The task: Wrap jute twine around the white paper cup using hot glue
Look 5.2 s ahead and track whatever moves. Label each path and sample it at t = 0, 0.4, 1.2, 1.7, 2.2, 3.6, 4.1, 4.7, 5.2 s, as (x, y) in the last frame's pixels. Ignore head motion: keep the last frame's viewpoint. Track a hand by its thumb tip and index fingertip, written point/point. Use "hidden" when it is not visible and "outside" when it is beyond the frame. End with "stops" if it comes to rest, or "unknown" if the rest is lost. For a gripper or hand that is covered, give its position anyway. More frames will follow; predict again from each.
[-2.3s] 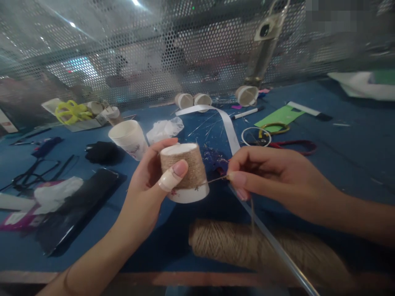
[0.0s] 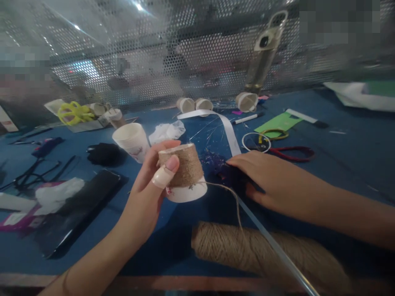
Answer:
twine-wrapped white paper cup: (183, 173) (175, 169) (179, 172) (181, 172) (181, 172) (180, 173) stops
blue hot glue gun: (227, 173) (271, 138) (286, 190) (289, 199) (289, 202) hidden hidden (295, 175) (267, 151)
left hand: (177, 150)/(178, 146) (170, 148)/(171, 140) (175, 153)/(174, 142) (181, 158)/(177, 142) (183, 159)/(179, 144) (176, 154)/(175, 143) (176, 153)/(177, 145) (171, 151)/(175, 144) (173, 154)/(171, 145)
right hand: (245, 182)/(226, 167) (247, 147)/(252, 146) (250, 189)/(266, 197) stops

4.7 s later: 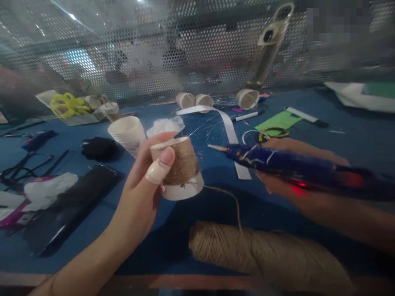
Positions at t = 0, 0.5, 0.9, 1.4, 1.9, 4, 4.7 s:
twine-wrapped white paper cup: (178, 169) (177, 167) (180, 167) (187, 172) (192, 175) (166, 155) (170, 178)
blue hot glue gun: (302, 171) (273, 146) (290, 171) (287, 153) (277, 151) (324, 190) (268, 153)
spool of jute twine: (265, 257) (265, 257) (265, 257) (265, 257) (265, 257) (229, 176) (219, 169)
left hand: (171, 144)/(174, 137) (172, 147)/(170, 139) (178, 148)/(173, 140) (191, 153)/(182, 145) (190, 152)/(187, 146) (149, 129)/(163, 129) (143, 136)/(177, 134)
right hand: (254, 168)/(269, 180) (222, 170)/(237, 169) (219, 198)/(237, 185) (219, 167)/(250, 174) (216, 173)/(243, 173) (265, 188)/(263, 159) (236, 162)/(230, 158)

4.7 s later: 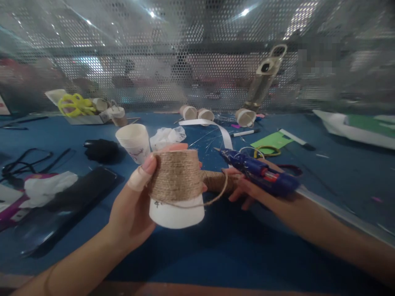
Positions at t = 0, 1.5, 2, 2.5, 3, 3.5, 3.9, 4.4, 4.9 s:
twine-wrapped white paper cup: (177, 187) (176, 232) (181, 195) (188, 188) (174, 180) (172, 171) (175, 171) (179, 177) (183, 180)
blue hot glue gun: (260, 172) (283, 154) (324, 139) (332, 158) (276, 137) (306, 140) (304, 169) (303, 203) (301, 233)
spool of jute twine: (217, 182) (229, 169) (237, 172) (264, 251) stops
left hand: (161, 151)/(184, 148) (145, 174)/(194, 158) (174, 154)/(197, 156) (183, 156)/(195, 160) (167, 142)/(180, 146) (161, 142)/(179, 146) (163, 146)/(177, 149) (169, 150)/(183, 151) (178, 155)/(184, 151)
right hand: (233, 177)/(228, 172) (253, 157)/(244, 146) (282, 139)/(264, 144) (285, 154)/(264, 158) (238, 137)/(227, 147) (257, 138)/(250, 161) unknown

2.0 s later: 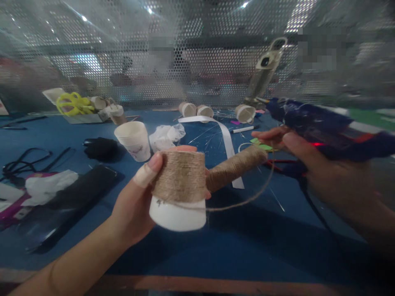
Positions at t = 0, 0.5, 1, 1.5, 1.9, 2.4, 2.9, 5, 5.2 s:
twine-wrapped white paper cup: (179, 190) (187, 183) (173, 175) (171, 167) (174, 167) (178, 173) (182, 176) stops
blue hot glue gun: (324, 132) (332, 151) (275, 131) (305, 133) (303, 162) (301, 196) (299, 226) hidden (296, 227)
spool of jute twine: (236, 167) (262, 243) stops
left hand: (171, 148)/(195, 152) (182, 151)/(194, 156) (165, 136)/(178, 142) (160, 138)/(178, 142) (162, 142)/(176, 145) (167, 146)/(182, 147) (176, 150)/(183, 148) (169, 151)/(184, 148) (169, 151)/(185, 149)
right hand: (282, 133)/(263, 139) (284, 148)/(263, 152) (237, 132)/(226, 142) (256, 132)/(249, 156) unknown

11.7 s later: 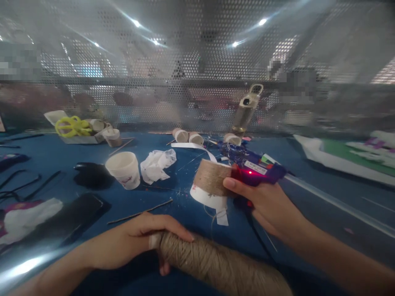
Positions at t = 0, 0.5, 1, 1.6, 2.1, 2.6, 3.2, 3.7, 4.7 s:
twine-wrapped white paper cup: (209, 184) (207, 190) (205, 199) (189, 229) (177, 213) (170, 211) (171, 213) (169, 211) (167, 212)
blue hot glue gun: (251, 169) (248, 173) (251, 178) (226, 209) (248, 214) (238, 247) (241, 255) stops
left hand: (170, 241)/(191, 241) outside outside (185, 227)/(185, 201) (173, 198)/(179, 195) (170, 194)/(171, 184) (166, 197)/(175, 192) stops

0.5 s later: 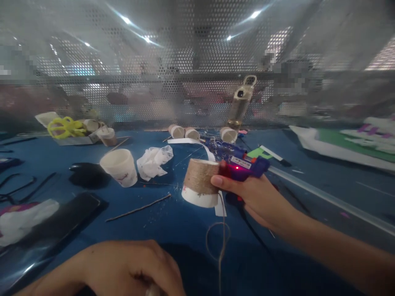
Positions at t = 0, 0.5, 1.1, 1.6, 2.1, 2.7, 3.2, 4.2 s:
twine-wrapped white paper cup: (202, 183) (199, 191) (186, 222) (174, 208) (167, 206) (168, 208) (166, 206) (164, 207)
blue hot glue gun: (239, 162) (242, 166) (219, 199) (240, 201) (232, 235) (236, 243) stops
left hand: outside (176, 292)/outside (181, 220)/(182, 195) (169, 193)/(176, 190) (165, 189)/(167, 180) (162, 192)/(172, 187) stops
right hand: (208, 179)/(209, 168) (204, 191)/(210, 175) (188, 222)/(190, 203) (211, 204)/(221, 219) (213, 235)/(225, 244) (220, 245)/(232, 250) stops

